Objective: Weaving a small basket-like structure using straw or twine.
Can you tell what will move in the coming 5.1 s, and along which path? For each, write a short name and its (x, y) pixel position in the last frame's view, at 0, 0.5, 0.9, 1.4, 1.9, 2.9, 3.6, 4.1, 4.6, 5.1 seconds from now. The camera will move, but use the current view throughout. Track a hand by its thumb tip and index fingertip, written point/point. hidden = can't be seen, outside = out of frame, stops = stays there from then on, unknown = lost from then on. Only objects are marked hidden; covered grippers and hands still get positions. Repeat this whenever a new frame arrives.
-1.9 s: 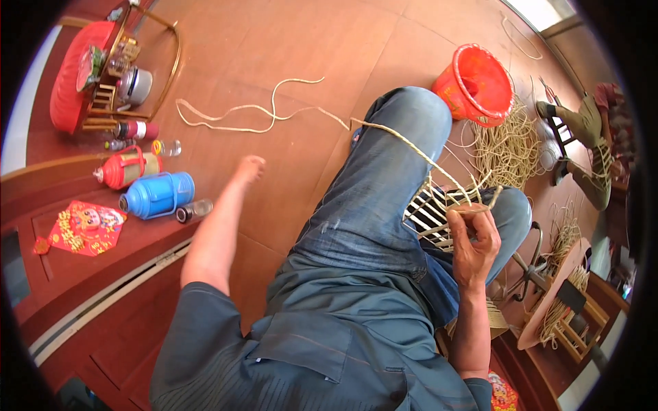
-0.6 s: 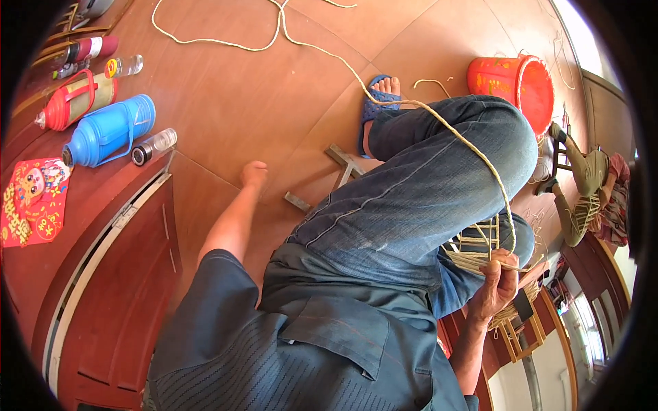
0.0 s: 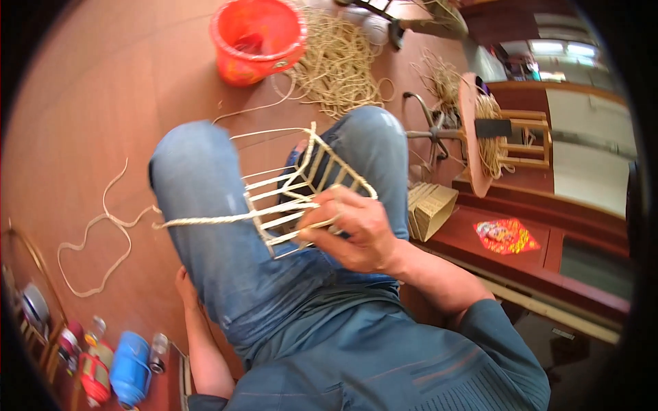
wire basket frame with twine ribs: (298, 190) (313, 173) (310, 175) (293, 177) (290, 177) (305, 179) (298, 177) (296, 173) (268, 195) (261, 190)
long strand of twine: (211, 220) (234, 215) (166, 219) (229, 210) (210, 207) (201, 213) (230, 196) (237, 210) (221, 201) (216, 181)
left hand: (194, 265)/(194, 261) (183, 259)/(184, 254) (114, 248)/(113, 236) (202, 207)/(205, 188) (200, 215)/(199, 215) (139, 226)/(130, 206) (231, 221)/(230, 201) (229, 210)/(228, 202) (230, 207)/(227, 204) (222, 197)/(217, 193)
right hand: (305, 233)/(307, 228) (281, 239)/(291, 229) (279, 239)/(291, 229) (267, 235)/(280, 226) (262, 234)/(269, 220) (268, 232)/(278, 222) (259, 226)/(255, 207) (262, 220)/(269, 203) (407, 159)/(412, 150) (475, 169)/(485, 170)

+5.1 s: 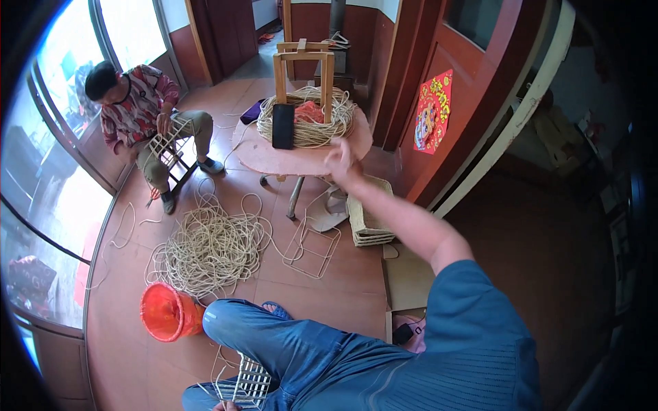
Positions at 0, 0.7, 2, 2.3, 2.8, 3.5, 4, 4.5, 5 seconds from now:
wire basket frame with twine ribs: (244, 380) (238, 377) (240, 377) (247, 378) (258, 385) (234, 376) (238, 383) (233, 384) (229, 386)
orange-handled scissors: (154, 194) (154, 194) (154, 194) (154, 194) (256, 275) (287, 236) (249, 321) (246, 352) (246, 356)
long strand of twine: (220, 399) outside outside outside outside outside outside outside outside
left hand: (229, 402)/(229, 401) (234, 400)/(237, 401) (246, 410)/outside outside outside (249, 402)/(249, 401) (237, 395)/(239, 392) (234, 395)/(234, 388) (221, 410)/(231, 405)
right hand: (327, 159)/(334, 142) (330, 106)/(333, 87) (250, 267)/(250, 263) (255, 286)/(251, 281) (260, 288)/(254, 282) (270, 260)/(268, 258) (245, 375)/(228, 365) (242, 398)/(231, 387) (243, 399)/(233, 390)

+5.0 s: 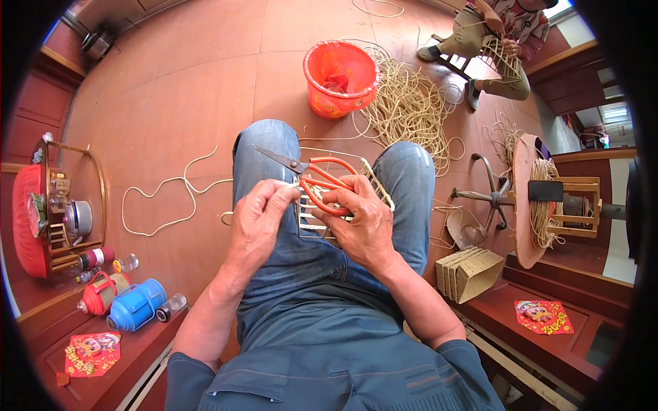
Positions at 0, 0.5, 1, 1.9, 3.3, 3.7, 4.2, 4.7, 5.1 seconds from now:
orange-handled scissors: (311, 175) (310, 177) (308, 180) (303, 177) (274, 168) (138, 166) (218, 250) (209, 217) (203, 207)
long strand of twine: (228, 215) (276, 184) (239, 234) (220, 182) (236, 238) (257, 229) (261, 233) (274, 244) (277, 256)
left hand: (287, 187)/(295, 197) (270, 194)/(276, 185) (304, 203)/(311, 198) (291, 194)/(294, 186) (290, 174)/(288, 157) (136, 166)/(152, 158) (225, 248)/(221, 255) (210, 221)/(209, 225) (205, 212)/(202, 214)
right hand: (316, 213)/(326, 198) (320, 214)/(328, 200) (322, 213)/(328, 200) (323, 214)/(325, 203) (323, 213)/(330, 179) (327, 213)/(329, 192) (342, 212)/(342, 202) (358, 219)/(357, 212) (359, 225)/(357, 220)

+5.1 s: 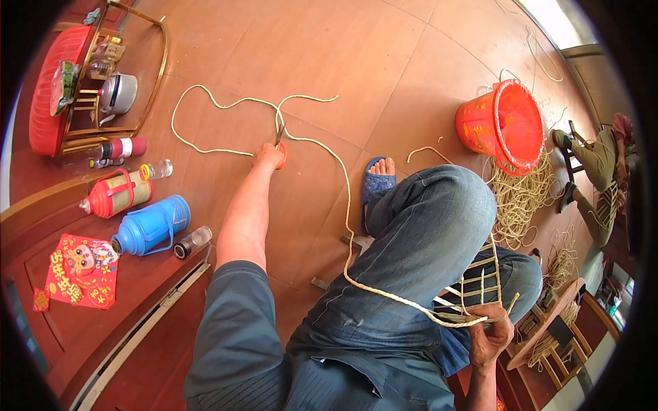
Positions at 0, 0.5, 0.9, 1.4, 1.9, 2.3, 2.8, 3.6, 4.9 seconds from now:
wire basket frame with twine ribs: (473, 283) (471, 285) (473, 283) (475, 282) (474, 285) (474, 285) (474, 280) (486, 288) (486, 294)
orange-handled scissors: (280, 147) (283, 144) (283, 166) (275, 153) (276, 146) (277, 151) (302, 216) hidden hidden
long strand of twine: (375, 291) (374, 291) (372, 285) (371, 290) (368, 295) (369, 291) (396, 297) (443, 285) (458, 283)
left hand: (279, 153)/(273, 153) (277, 150)/(274, 153) (282, 173)/(278, 170) (272, 160)/(267, 160) (269, 151)/(267, 153) (272, 156)/(272, 162) (295, 208)/(289, 206) (429, 293)/(434, 278) (450, 281)/(444, 277)
right hand: (470, 318)/(472, 313) (468, 319)/(471, 314) (469, 316)/(472, 310) (468, 317)/(471, 312) (466, 320)/(471, 316) (467, 318)/(471, 313) (459, 313)/(467, 305) (456, 301)/(473, 289) (467, 301)/(473, 300)

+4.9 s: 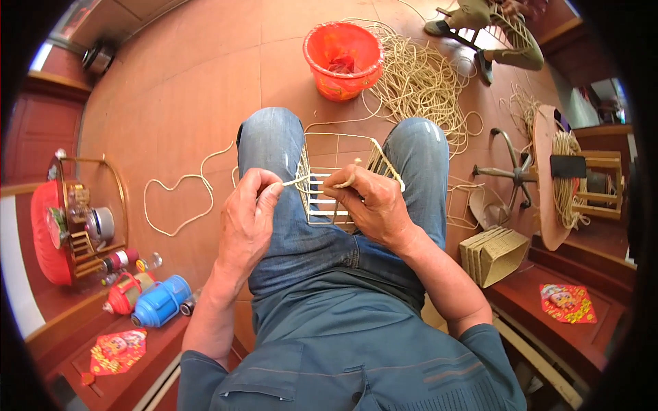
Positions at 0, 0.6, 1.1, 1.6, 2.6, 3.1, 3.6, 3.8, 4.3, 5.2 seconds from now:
wire basket frame with twine ribs: (344, 175) (341, 176) (344, 176) (344, 175) (335, 186) (338, 184) (336, 184) (336, 185) (339, 180) (343, 176)
long strand of twine: (292, 182) (314, 192) (319, 196) (320, 200) (320, 186) (316, 181) (309, 181) (308, 194) (275, 202) (296, 201)
left hand: (278, 184)/(275, 185) (304, 200)/(307, 192) (314, 201)/(313, 192) (318, 200)/(315, 195) (318, 198)/(318, 193) (322, 196)/(321, 189) (321, 194)/(320, 188) (310, 201)/(305, 197) (327, 219)/(321, 232) (298, 198)/(297, 190)
right hand: (330, 193)/(332, 187) (339, 210)/(341, 205) (334, 222)/(341, 216) (331, 227)/(338, 225) (331, 171)/(335, 170) (322, 175)/(329, 175) (331, 192)/(319, 173) (330, 195)/(318, 178) (334, 196)/(322, 176) (329, 198)/(333, 191)

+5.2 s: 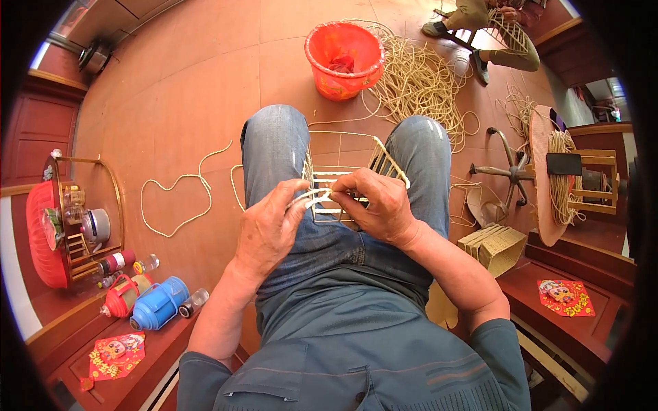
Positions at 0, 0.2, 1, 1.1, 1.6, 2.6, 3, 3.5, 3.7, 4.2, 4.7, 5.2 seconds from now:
wire basket frame with twine ribs: (350, 173) (350, 171) (349, 172) (349, 174) (350, 171) (369, 167) (357, 171) (351, 169) (350, 168) (350, 168) (353, 165) (352, 162)
long strand of twine: (303, 197) (311, 176) (270, 156) (273, 163) (273, 174) (209, 193) (187, 214) (272, 165) (266, 164) (268, 163) (275, 168) (281, 145)
left hand: (305, 195)/(304, 186) (305, 174)/(299, 172) (330, 221)/(310, 179) (335, 215)/(314, 176) (340, 231)/(343, 220) (52, 175)/(57, 160) unknown
right hand: (335, 195)/(340, 187) (335, 194)/(334, 183) (336, 193)/(334, 184) (337, 195)/(335, 185) (331, 194)/(336, 186) (312, 193)/(327, 194) (326, 189)/(331, 188) (324, 186)/(336, 184) (324, 187)/(327, 179) (332, 194)/(331, 182) (326, 195)/(329, 186) (310, 152)/(318, 151)

